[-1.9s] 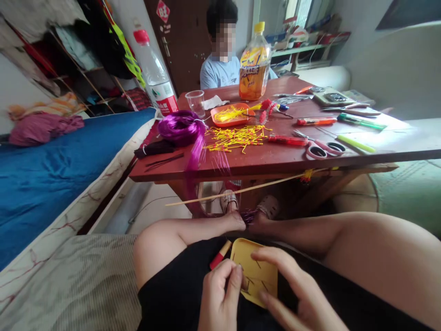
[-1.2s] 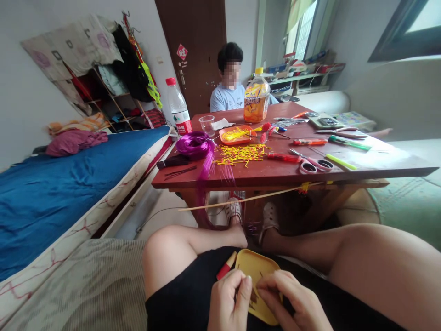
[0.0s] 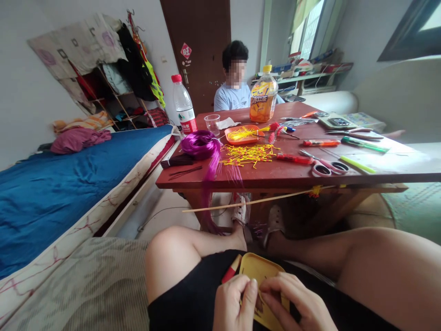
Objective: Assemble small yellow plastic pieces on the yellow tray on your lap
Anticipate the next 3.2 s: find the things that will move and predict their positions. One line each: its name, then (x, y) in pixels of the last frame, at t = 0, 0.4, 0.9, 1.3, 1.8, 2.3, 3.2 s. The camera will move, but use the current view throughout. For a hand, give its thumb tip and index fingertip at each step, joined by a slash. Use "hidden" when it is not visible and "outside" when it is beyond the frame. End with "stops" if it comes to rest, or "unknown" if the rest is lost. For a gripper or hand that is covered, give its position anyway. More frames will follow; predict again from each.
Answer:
thin dark wire: (259, 291) (263, 292) (262, 283) (265, 280) (260, 279) (264, 282) (262, 291)
left hand: (256, 278)/(255, 312) (258, 278)/(257, 313) (258, 269)/(260, 303) (259, 267)/(264, 292) (255, 273)/(259, 284) (257, 281)/(258, 289) (254, 288)/(257, 296)
right hand: (268, 293)/(265, 297) (271, 294)/(266, 293) (266, 284)/(265, 291) (267, 280)/(266, 287) (271, 279)/(267, 273) (271, 278)/(272, 288) (273, 286)/(271, 293)

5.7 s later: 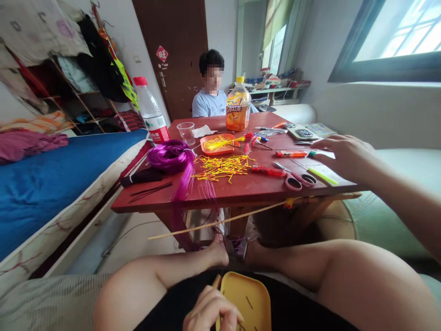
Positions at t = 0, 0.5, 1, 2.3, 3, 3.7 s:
red lighter: (269, 171) (271, 210) (251, 305) (251, 307) (248, 294) (241, 299)
right hand: (308, 145)/(311, 147) (266, 218)/(254, 212) (245, 284)/(251, 316) (247, 287)/(248, 315) (251, 300)/(243, 300) (241, 314)/(240, 320)

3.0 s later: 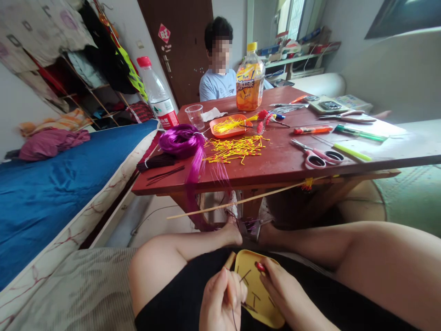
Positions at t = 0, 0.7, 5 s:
red lighter: (260, 268) (252, 281) (252, 281)
pink-handled scissors: (318, 155) (318, 155) (250, 294)
lime-green handled tool: (352, 153) (352, 153) (260, 287)
thin dark wire: (241, 280) (248, 280) (227, 261)
left hand: (225, 269)/(231, 309) (238, 270)/(243, 307) (228, 272)/(230, 285)
right hand: (263, 272)/(255, 273) (253, 282)/(253, 287) (261, 287)/(257, 288)

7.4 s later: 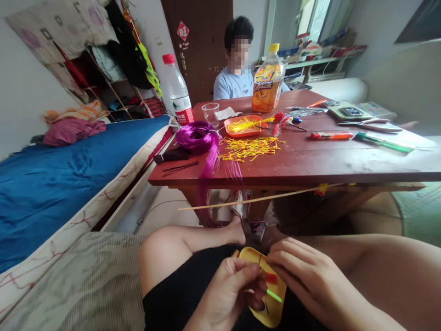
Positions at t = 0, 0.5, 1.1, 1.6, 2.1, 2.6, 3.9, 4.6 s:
thin dark wire: (260, 257) (261, 257) (262, 257) (267, 266) (271, 263) (272, 265) (274, 294) (262, 272)
small yellow stamen piece: hidden hidden hidden (278, 265) (280, 258) (277, 257) (281, 294) hidden
left hand: (262, 264)/(268, 283) (262, 268)/(267, 283) (264, 269)/(266, 286) (275, 274)/(279, 290) (273, 266)/(279, 278) (279, 271)/(282, 278) (272, 316)/(277, 313) (268, 282)/(270, 287)
right hand: (278, 262)/(271, 276) (273, 266)/(265, 275) (272, 268)/(267, 275) (270, 269)/(273, 282) (273, 258)/(273, 270) (271, 258)/(271, 267) outside (261, 269)/(260, 281)

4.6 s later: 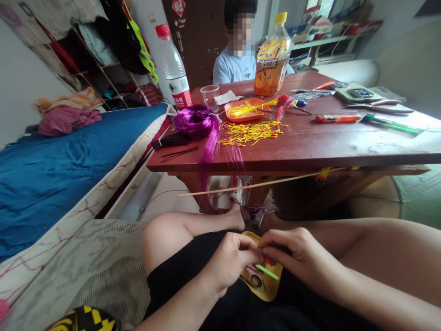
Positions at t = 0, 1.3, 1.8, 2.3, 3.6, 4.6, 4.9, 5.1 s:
thin dark wire: (259, 251) (263, 237) (259, 232) (260, 223) (269, 239) (270, 236) (262, 229) (264, 225)
small yellow stamen piece: hidden (269, 230) (263, 235) (269, 216) (279, 229) (280, 227) (271, 234) (273, 232)
left hand: (265, 260)/(267, 264) (264, 243)/(261, 245) (261, 244)/(269, 257) (265, 242)/(274, 249) (270, 240)/(266, 241) (274, 237)/(267, 241) (265, 238)/(274, 250) (269, 247)/(279, 250)
right hand: (258, 248)/(257, 259) (276, 261)/(265, 261) (260, 231)/(261, 240) (256, 219)/(259, 230) (285, 261)/(265, 256) (285, 256)/(266, 253) (257, 226)/(268, 235) (259, 225)/(268, 235)

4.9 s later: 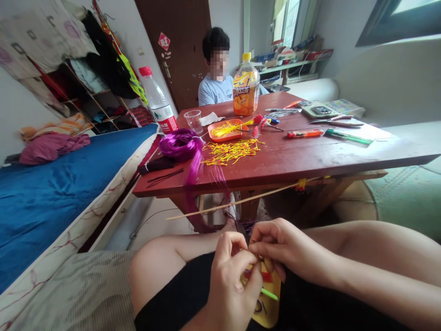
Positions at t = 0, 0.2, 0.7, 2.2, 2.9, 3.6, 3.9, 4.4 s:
thin dark wire: (249, 251) (250, 247) (256, 260) (252, 258) (261, 269) (253, 260) (257, 254) (250, 251)
small yellow stamen piece: (258, 256) (260, 253) (264, 248) hidden (266, 260) hidden hidden hidden
left hand: (253, 261)/(262, 273) (257, 270)/(267, 273) (258, 261)/(253, 262) (254, 267)/(264, 276) (261, 272)/(256, 273) (262, 284)/(269, 292) (254, 265)/(264, 278) (247, 257)/(258, 262)
right hand: (244, 249)/(255, 257) (244, 249)/(256, 256) (267, 278)/(256, 279) (248, 257)/(257, 265) (274, 291)/(261, 292) (250, 261)/(260, 271) (255, 257)/(258, 257) (257, 250)/(254, 261)

